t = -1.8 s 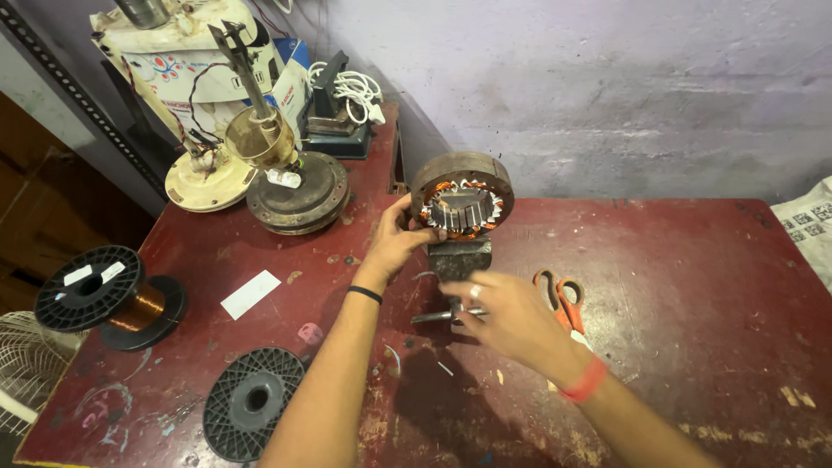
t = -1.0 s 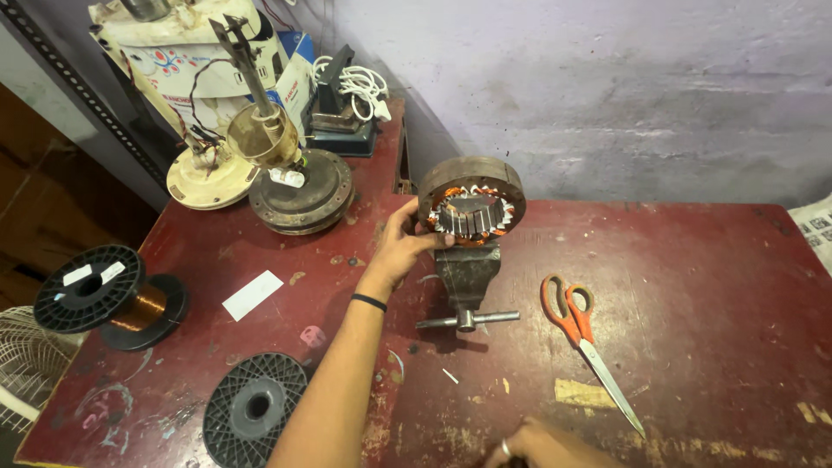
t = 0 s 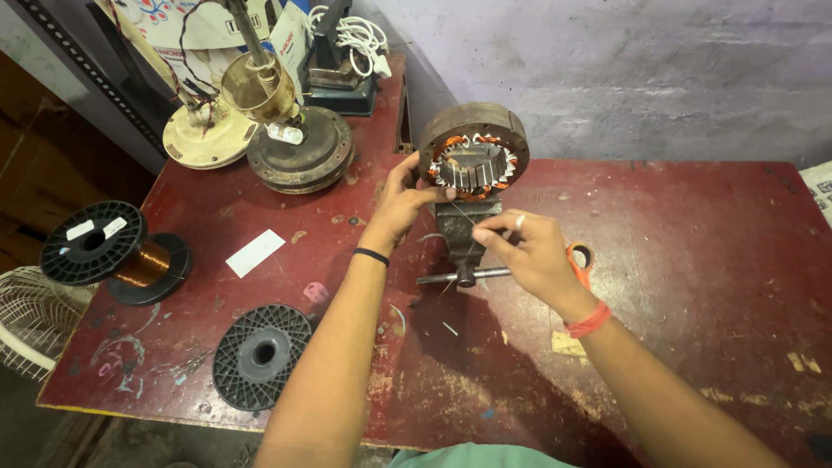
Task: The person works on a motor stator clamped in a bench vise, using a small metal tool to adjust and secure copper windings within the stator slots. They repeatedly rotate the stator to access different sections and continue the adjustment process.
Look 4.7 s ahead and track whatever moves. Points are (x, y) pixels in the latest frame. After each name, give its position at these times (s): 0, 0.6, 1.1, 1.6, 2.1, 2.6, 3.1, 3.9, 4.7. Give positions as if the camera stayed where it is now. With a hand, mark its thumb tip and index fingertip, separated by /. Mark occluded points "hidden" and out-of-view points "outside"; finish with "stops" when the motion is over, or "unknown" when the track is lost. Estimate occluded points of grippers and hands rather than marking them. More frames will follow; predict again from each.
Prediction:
thin copper wire strand: (465, 216) (493, 207) (459, 172) (455, 197) (451, 216) (454, 214) hidden hidden hidden
right hand: (480, 236)/(479, 232) (531, 199)/(527, 193) (482, 178)/(474, 171) (469, 182)/(452, 162) (537, 194)/(552, 158) (474, 169)/(491, 140) (551, 125)/(530, 118) (473, 166)/(442, 144) (478, 158)/(464, 147)

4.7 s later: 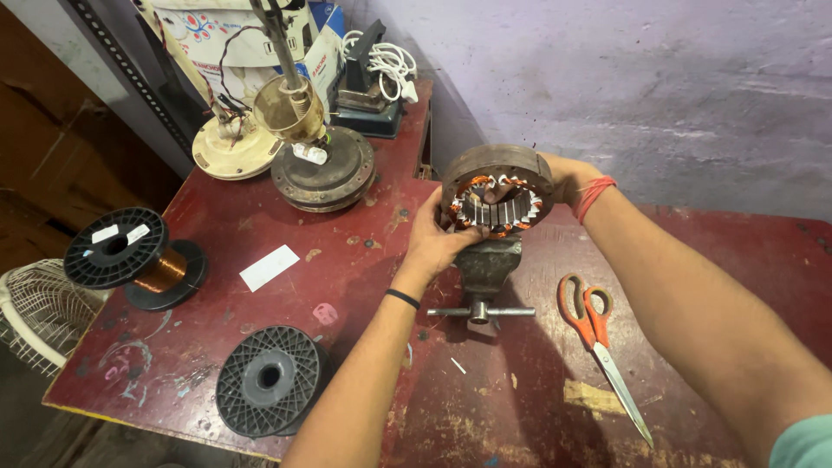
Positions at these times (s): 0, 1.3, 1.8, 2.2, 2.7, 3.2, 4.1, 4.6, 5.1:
left hand: (486, 232)/(471, 190) (472, 231)/(482, 257) (473, 233)/(480, 261) (468, 240)/(475, 269) (463, 255)/(468, 281) (482, 227)/(461, 177) (473, 232)/(469, 185) stops
right hand: (498, 196)/(485, 183) (498, 191)/(487, 181) (497, 187)/(476, 176) (509, 174)/(498, 175) (494, 187)/(485, 176) (574, 160)/(514, 163) (486, 233)/(491, 202) stops

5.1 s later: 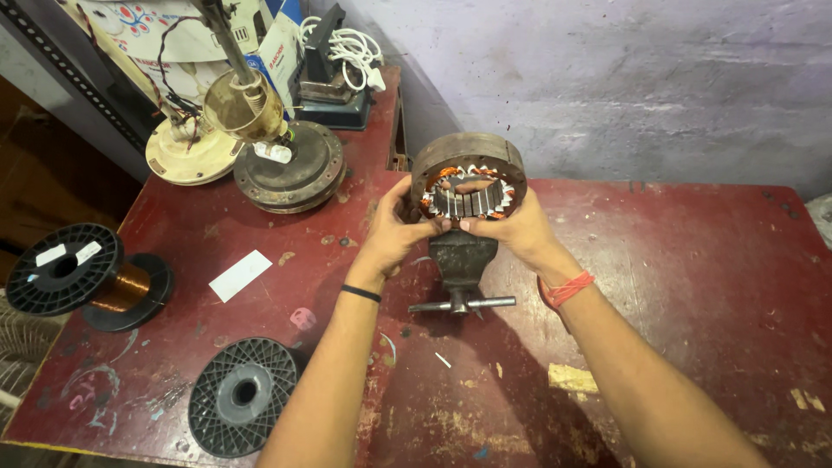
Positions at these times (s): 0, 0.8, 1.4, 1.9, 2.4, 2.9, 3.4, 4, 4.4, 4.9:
left hand: (446, 226)/(437, 180) (448, 226)/(443, 179) (449, 227)/(443, 183) (460, 234)/(440, 180) (401, 402)/(411, 404) (417, 294)/(382, 253) (432, 261)/(429, 262) (378, 421)/(370, 382) (446, 211)/(424, 152) (449, 216)/(437, 172)
right hand: (464, 226)/(461, 192) (458, 227)/(460, 193) (460, 226)/(466, 191) (464, 225)/(478, 181) (464, 223)/(480, 181) (463, 222)/(474, 180) (465, 222)/(476, 181) (462, 220)/(474, 179) (462, 213)/(467, 179) (462, 215)/(476, 174)

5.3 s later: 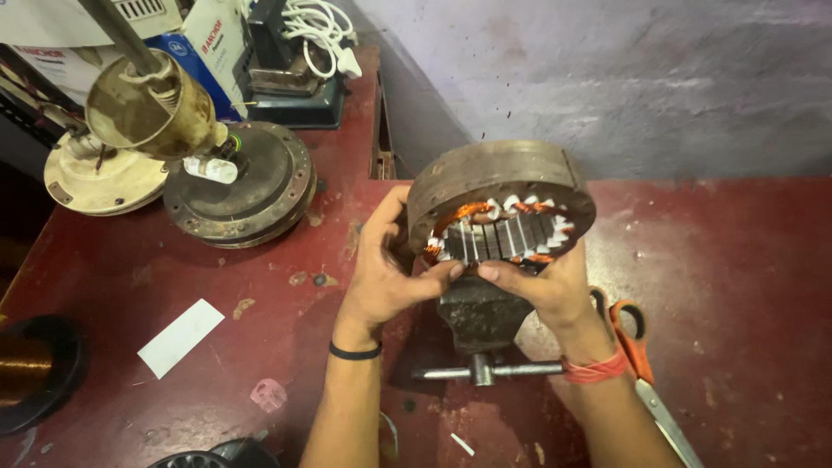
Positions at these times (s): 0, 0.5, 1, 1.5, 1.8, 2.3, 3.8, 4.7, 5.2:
motor stator with copper windings: (501, 208) (503, 202) (504, 200) (500, 195) (503, 199) (506, 194) (507, 211) (539, 229) (530, 228)
thin copper wire strand: hidden hidden hidden hidden hidden hidden hidden (436, 349) (421, 448)
left hand: (457, 268)/(441, 197) (459, 267)/(452, 183) (462, 273)/(456, 187) (451, 265)/(445, 181) (447, 266)/(451, 190) (461, 262)/(456, 196) (464, 273)/(466, 199) (440, 427)/(418, 373) outside
right hand: (480, 270)/(489, 213) (485, 273)/(490, 213) (482, 269)/(492, 214) (480, 271)/(495, 199) (482, 274)/(510, 199) (486, 274)/(519, 189) (484, 278)/(521, 216) (508, 313)/(604, 199) (465, 343)/(478, 310)

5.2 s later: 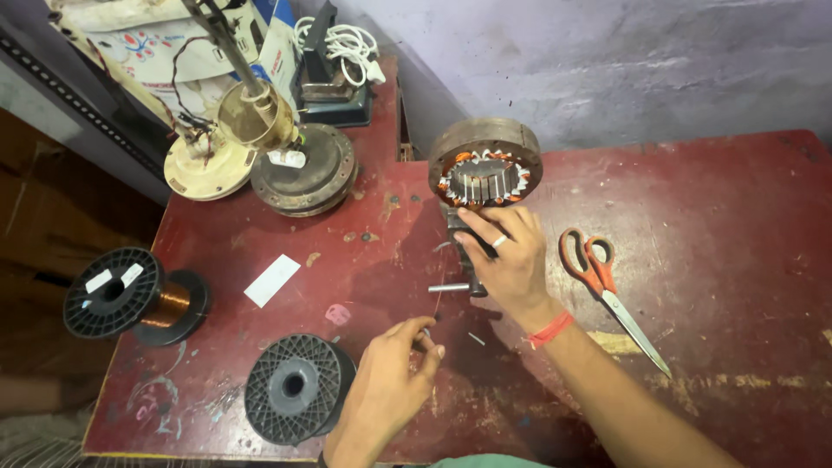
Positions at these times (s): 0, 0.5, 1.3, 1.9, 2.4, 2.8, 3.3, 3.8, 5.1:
thin copper wire strand: (438, 299) (438, 250) hidden hidden hidden hidden hidden hidden hidden
left hand: (439, 351)/(431, 321) (434, 269)/(437, 272) (463, 203)/(484, 221) (465, 200)/(486, 211) (462, 202)/(476, 226) (461, 198)/(471, 227) (476, 208)/(463, 234) (464, 205)/(469, 236) (466, 207)/(440, 148)
right hand: (458, 236)/(461, 212) (460, 222)/(464, 218) (548, 134)/(539, 140) (484, 177)/(467, 157) (480, 168)/(468, 155) (480, 169)/(466, 156) (477, 172)/(468, 162) (492, 135)/(480, 136) (501, 129)/(476, 142)

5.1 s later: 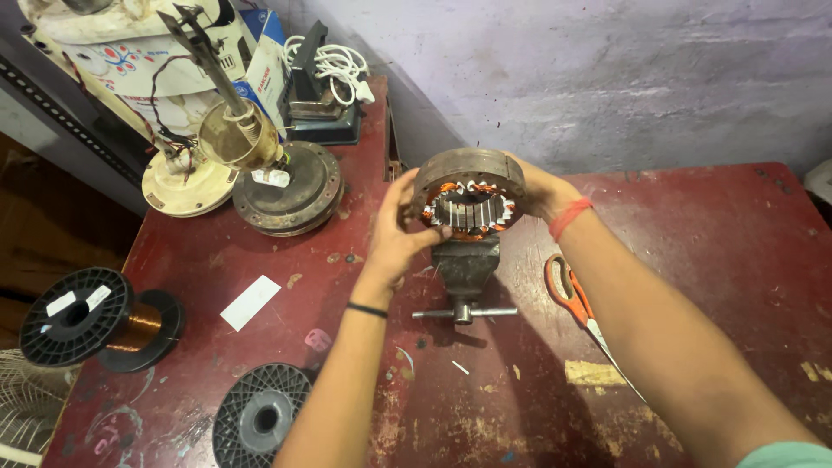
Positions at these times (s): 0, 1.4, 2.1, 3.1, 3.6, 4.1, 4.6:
left hand: (452, 232)/(427, 171) (456, 231)/(440, 190) (447, 231)/(443, 169) (453, 232)/(451, 181) (446, 238)/(450, 184) (431, 239)/(447, 178) (424, 235)/(447, 180)
right hand: (488, 152)/(463, 163) (476, 246)/(465, 198) (464, 236)/(465, 198) (464, 230)/(469, 192) (459, 230)/(465, 195) (474, 258)/(488, 248) (444, 236)/(453, 234)

